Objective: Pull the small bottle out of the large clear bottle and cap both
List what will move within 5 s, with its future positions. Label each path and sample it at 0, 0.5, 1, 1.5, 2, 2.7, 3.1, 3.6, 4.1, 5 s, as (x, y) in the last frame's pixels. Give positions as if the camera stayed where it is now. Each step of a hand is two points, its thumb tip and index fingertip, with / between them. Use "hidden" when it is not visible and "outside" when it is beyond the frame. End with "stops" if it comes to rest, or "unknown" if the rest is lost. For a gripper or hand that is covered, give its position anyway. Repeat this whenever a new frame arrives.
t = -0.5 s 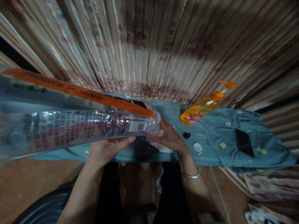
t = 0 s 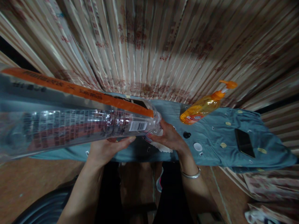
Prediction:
left hand: (134, 135)/(121, 128) (134, 134)/(123, 131) (133, 135)/(121, 129) (135, 133)/(123, 131) (135, 135)/(123, 131) (135, 135)/(125, 127) (135, 136)/(122, 126) (137, 135)/(127, 121) (133, 136)/(123, 128) (133, 138)/(122, 119)

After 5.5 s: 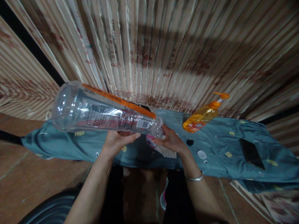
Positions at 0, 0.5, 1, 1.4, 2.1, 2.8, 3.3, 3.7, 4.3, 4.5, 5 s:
large clear plastic bottle with orange and grey label: (104, 113) (102, 112) (103, 114) (104, 114) (102, 114) (98, 114) (97, 113) (97, 114) (97, 113) (95, 114) (93, 114)
right hand: (150, 140)/(152, 124) (151, 141)/(152, 125) (150, 141)/(152, 125) (150, 140)/(153, 124) (153, 139)/(152, 123) (163, 126)/(161, 116) (158, 129)/(158, 116) (158, 128)/(157, 117) (157, 128)/(157, 117) (158, 128)/(157, 118) (156, 132)/(160, 114)

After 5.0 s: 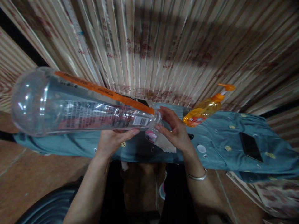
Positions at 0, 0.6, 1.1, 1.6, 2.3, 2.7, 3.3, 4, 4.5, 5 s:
large clear plastic bottle with orange and grey label: (84, 108) (82, 109) (81, 109) (80, 109) (94, 113) (98, 115) (98, 115) (90, 112) (84, 111) (81, 110)
left hand: (140, 129)/(133, 125) (141, 130)/(134, 126) (141, 130)/(134, 126) (144, 130)/(135, 126) (141, 131)/(133, 128) (138, 132)/(136, 130) (139, 131)/(135, 127) (142, 130)/(135, 128) (143, 130)/(132, 128) (142, 130)/(134, 127)
right hand: (155, 128)/(159, 108) (149, 137)/(151, 116) (149, 135)/(151, 119) stops

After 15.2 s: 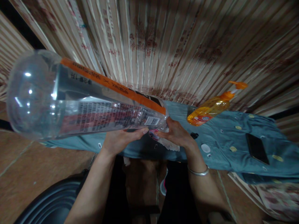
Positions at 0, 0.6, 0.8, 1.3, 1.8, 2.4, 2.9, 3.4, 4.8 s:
large clear plastic bottle with orange and grey label: (87, 103) (86, 103) (86, 103) (86, 103) (86, 103) (88, 107) (86, 109) (86, 106) (85, 105)
left hand: (146, 129)/(144, 127) (146, 129)/(143, 127) (147, 129)/(145, 127) (145, 129)/(143, 127) (146, 129)/(143, 126) (147, 127)/(144, 128) (143, 129)/(137, 126) (144, 129)/(141, 128) (147, 127)/(140, 124)
right hand: (155, 133)/(155, 120) (154, 131)/(155, 120) (154, 132)/(155, 119) (154, 132)/(155, 119) (154, 132)/(154, 118) (155, 132)/(156, 119) (155, 131)/(156, 118) (155, 131)/(155, 117) (156, 128)/(161, 104)

